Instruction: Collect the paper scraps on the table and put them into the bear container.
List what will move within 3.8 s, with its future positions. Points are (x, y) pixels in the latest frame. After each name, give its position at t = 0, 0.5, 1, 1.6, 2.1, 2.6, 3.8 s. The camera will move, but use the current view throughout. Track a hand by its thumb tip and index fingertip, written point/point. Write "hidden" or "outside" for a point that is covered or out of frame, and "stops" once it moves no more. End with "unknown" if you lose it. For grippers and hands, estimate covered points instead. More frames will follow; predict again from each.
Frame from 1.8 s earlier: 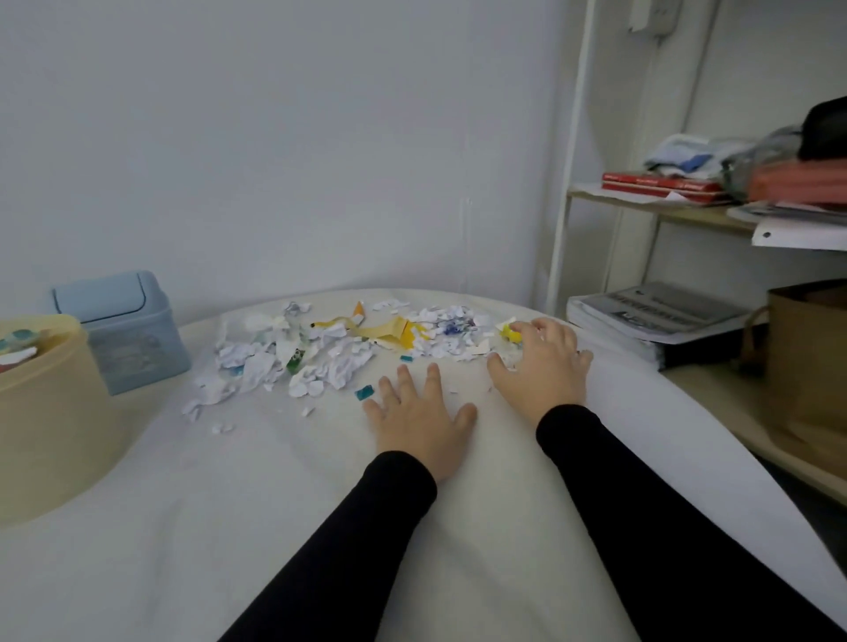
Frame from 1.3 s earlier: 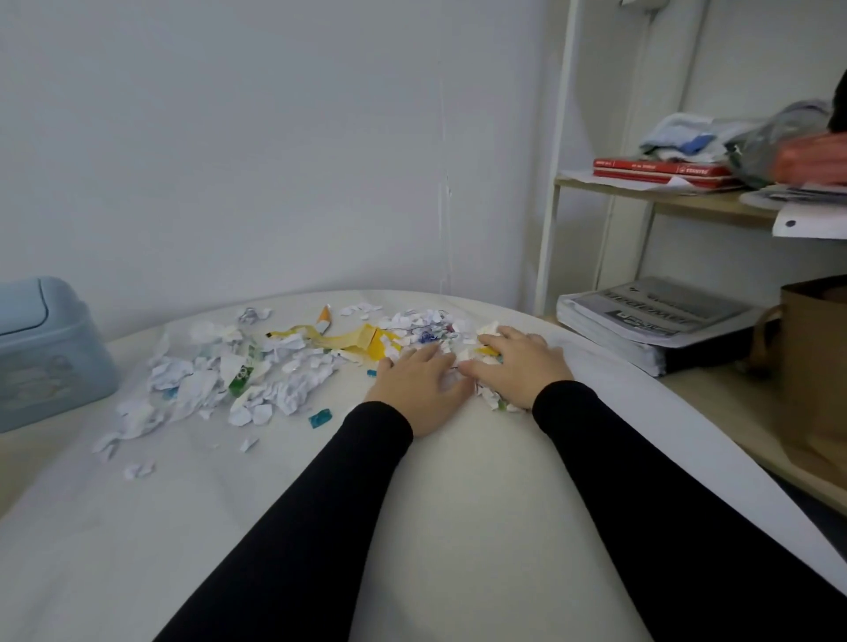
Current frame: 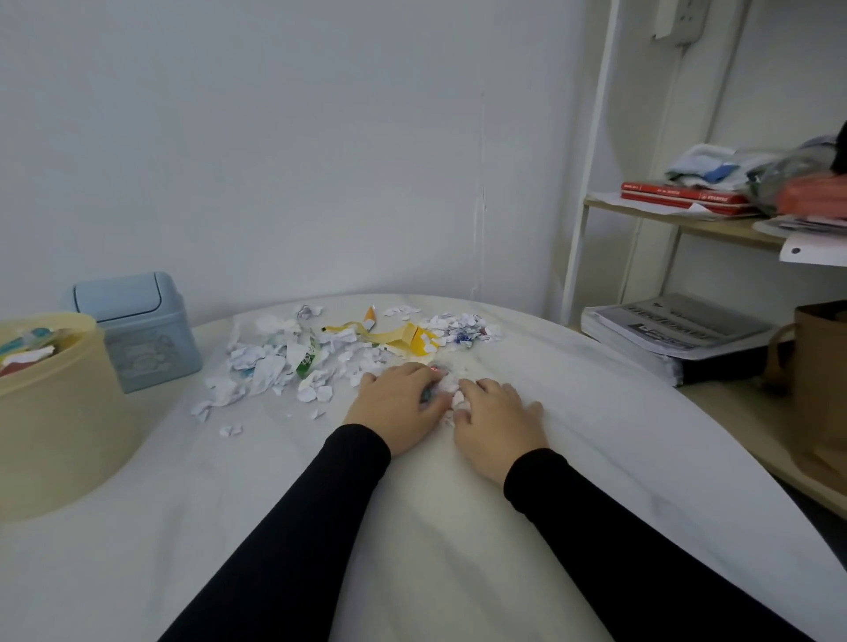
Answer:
bunch of colorful paper scraps: (447, 392) (421, 389) (394, 397) (388, 403) (417, 376) (395, 341) outside
left hand: (447, 387)/(443, 371) (424, 391)/(417, 382) (389, 398)/(384, 381) (406, 407)/(376, 376) (370, 376)/(355, 397) (291, 358)/(305, 405) outside
right hand: (462, 404)/(462, 377) (414, 409)/(424, 354) (400, 393)/(395, 382) (390, 394)/(394, 387) (414, 373)/(431, 388) (393, 337)/(409, 372) outside

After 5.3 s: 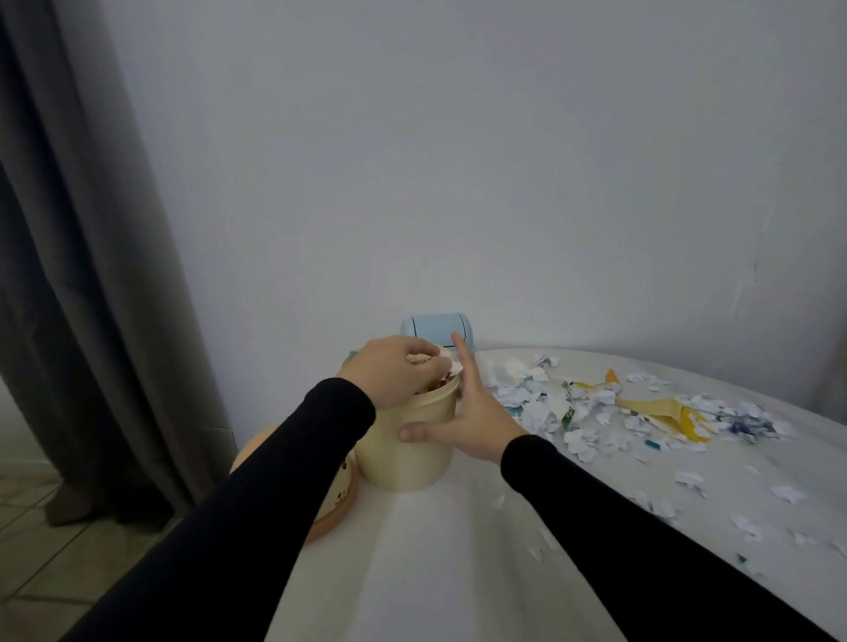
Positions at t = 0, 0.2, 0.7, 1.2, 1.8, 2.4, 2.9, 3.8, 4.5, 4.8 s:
bunch of colorful paper scraps: (443, 368) (432, 366) (430, 371) (426, 371) (403, 373) stops
small bunch of white paper scraps: hidden hidden hidden hidden hidden (662, 514) (718, 513) (654, 516) (670, 515) (656, 515)
left hand: (446, 357)/(445, 353) (428, 362)/(422, 377) (418, 363)/(397, 400) (372, 358)/(381, 379) (560, 481)/(519, 433) (713, 579)/(606, 477) (714, 501)/(693, 461) (631, 509)/(605, 509) (640, 507)/(648, 486) (609, 503)/(594, 461)
right hand: (394, 438)/(448, 332) (382, 426)/(459, 334) (380, 427)/(453, 339) (381, 429)/(452, 341) (546, 486)/(537, 435) (735, 530)/(783, 484) (723, 480)/(739, 450) (680, 487)/(670, 454) (698, 519)/(682, 486) (725, 547)/(728, 536)

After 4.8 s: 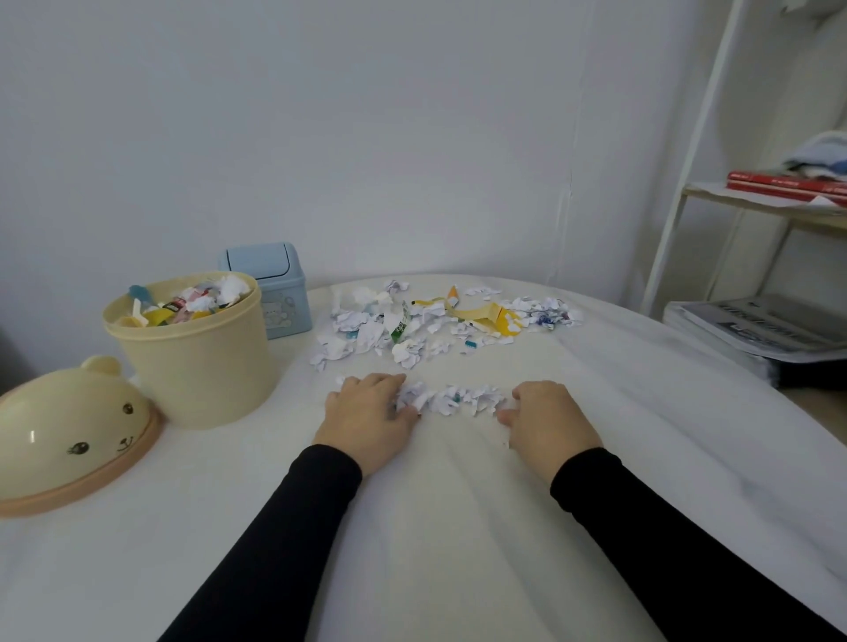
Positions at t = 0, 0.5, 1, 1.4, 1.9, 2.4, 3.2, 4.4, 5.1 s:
small bunch of white paper scraps: (453, 398) (464, 398) (453, 397) (449, 399) (434, 400) (362, 337) (186, 289) (189, 301) (189, 301)
left hand: (413, 396)/(407, 364) (455, 400)/(431, 364) (420, 389)/(420, 365) (436, 399)/(445, 391) (409, 392)/(424, 387) (339, 342)/(352, 337) (155, 265)/(175, 288) (335, 380)/(349, 367) (409, 411)/(400, 401)
right hand: (507, 414)/(515, 405) (515, 417)/(503, 418) (476, 407)/(470, 374) (450, 399)/(439, 384) (458, 387)/(446, 386) (378, 326)/(370, 325) (195, 273)/(181, 273) (343, 341)/(332, 338) (465, 384)/(454, 365)

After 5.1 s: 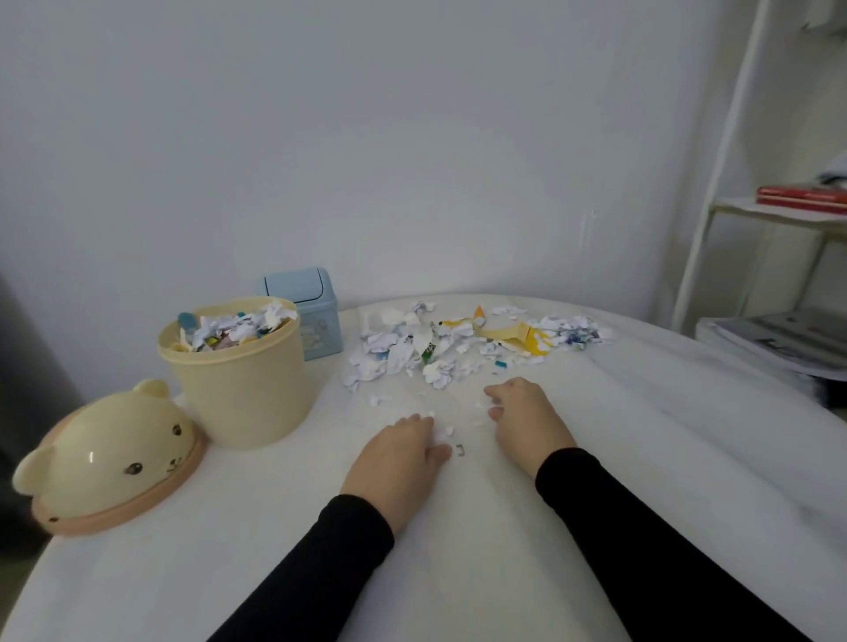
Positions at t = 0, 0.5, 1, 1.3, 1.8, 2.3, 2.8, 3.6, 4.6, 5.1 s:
small bunch of white paper scraps: (234, 327) (234, 327) (234, 327) (234, 327) (234, 327) (234, 327) (234, 327) (234, 327) (260, 318) (258, 328)
pinch of tiny white paper bits: (457, 432) (458, 421) (467, 414) (466, 417) (491, 409) (491, 409) hidden hidden hidden hidden
left hand: (445, 432)/(434, 422) (458, 439)/(429, 412) (468, 416)/(451, 406) (454, 417)/(459, 416) (438, 415)/(451, 413) (420, 436)/(425, 417) (426, 430)/(438, 431) (380, 381)/(389, 388) (224, 307)/(233, 303) (229, 304)/(225, 298)
right hand: (498, 404)/(485, 385) (494, 395)/(471, 383) (484, 410)/(469, 389) (482, 407)/(462, 396) (514, 398)/(496, 400) (517, 423)/(503, 398) (501, 408)/(485, 403) (465, 387)/(451, 390) (214, 329)/(241, 280) (197, 369)/(278, 259)

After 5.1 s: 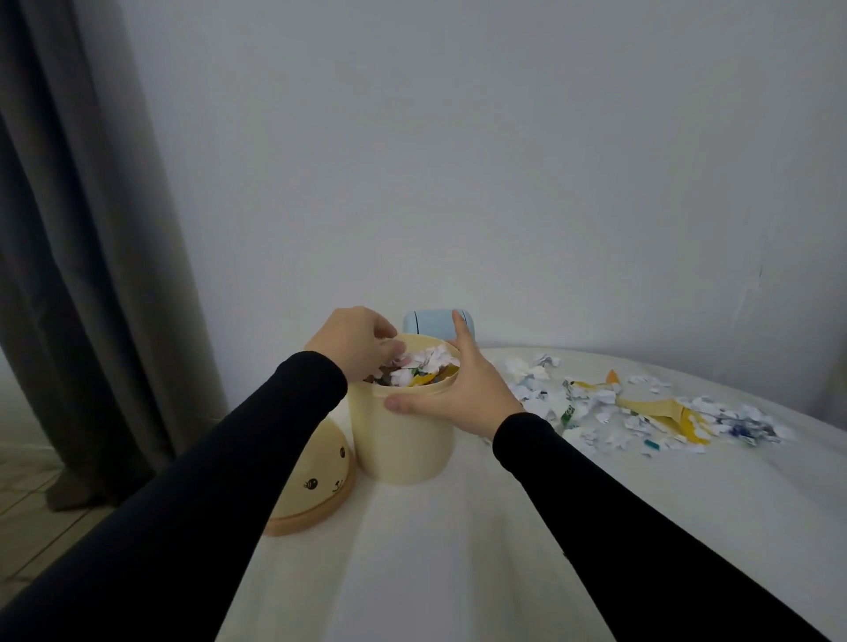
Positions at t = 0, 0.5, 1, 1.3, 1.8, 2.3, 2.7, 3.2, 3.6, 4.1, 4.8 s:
small bunch of white paper scraps: (417, 365) (442, 367) (401, 368) stops
bunch of blue-printed white paper scraps: (744, 425) (744, 425) (744, 425) (744, 425) (723, 414) (711, 411) (702, 418) (685, 445) (683, 462) (719, 474) (748, 474)
large torn yellow wrapper: (668, 416) (668, 416) (668, 416) (668, 416) (668, 416) (704, 421) (618, 400) (656, 436) (572, 422) (600, 444) (581, 451)
left hand: (404, 342)/(396, 334) (419, 363)/(447, 369) (539, 426)/(566, 411) (594, 468)/(560, 425) (714, 432)/(686, 406) (718, 422)/(696, 404) (695, 427)/(679, 421) (657, 442)/(668, 405) (669, 467)/(665, 428) (695, 468)/(702, 463) (671, 460)/(675, 444)
right hand: (385, 404)/(452, 305) (391, 406)/(482, 305) (500, 452)/(523, 383) (615, 474)/(613, 434) (737, 426)/(722, 400) (731, 399)/(724, 381) (710, 421)/(702, 406) (701, 436)/(684, 422) (704, 452)/(680, 436) (731, 478)/(706, 458) (766, 477)/(746, 466)

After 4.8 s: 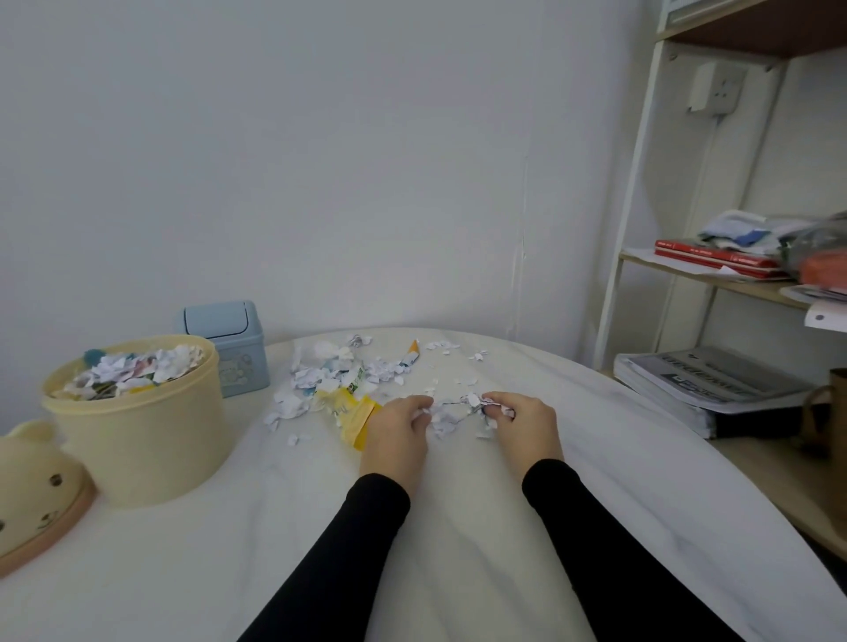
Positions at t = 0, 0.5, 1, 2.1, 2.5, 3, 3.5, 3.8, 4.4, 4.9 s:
bunch of blue-printed white paper scraps: (479, 408) (403, 359) (128, 304) (131, 352) (166, 361) (133, 348) (158, 340) (155, 355) (108, 368) (108, 368)
large torn yellow wrapper: (355, 418) (352, 439) stops
left hand: (420, 409)/(427, 395) (350, 383)/(358, 370) (123, 319)/(128, 305) (118, 339)/(146, 327) (143, 375)/(175, 377) (146, 346)/(174, 343) (180, 367)/(185, 379) (133, 325)/(144, 338) (43, 371)/(52, 334) outside
right hand: (492, 407)/(481, 401) (423, 351)/(413, 340) (172, 295)/(162, 289) (162, 328)/(154, 318) (97, 440)/(188, 313) (98, 436)/(207, 323) (147, 426)/(168, 358) (96, 438)/(167, 350) (61, 447)/(185, 341) (26, 460)/(205, 345)

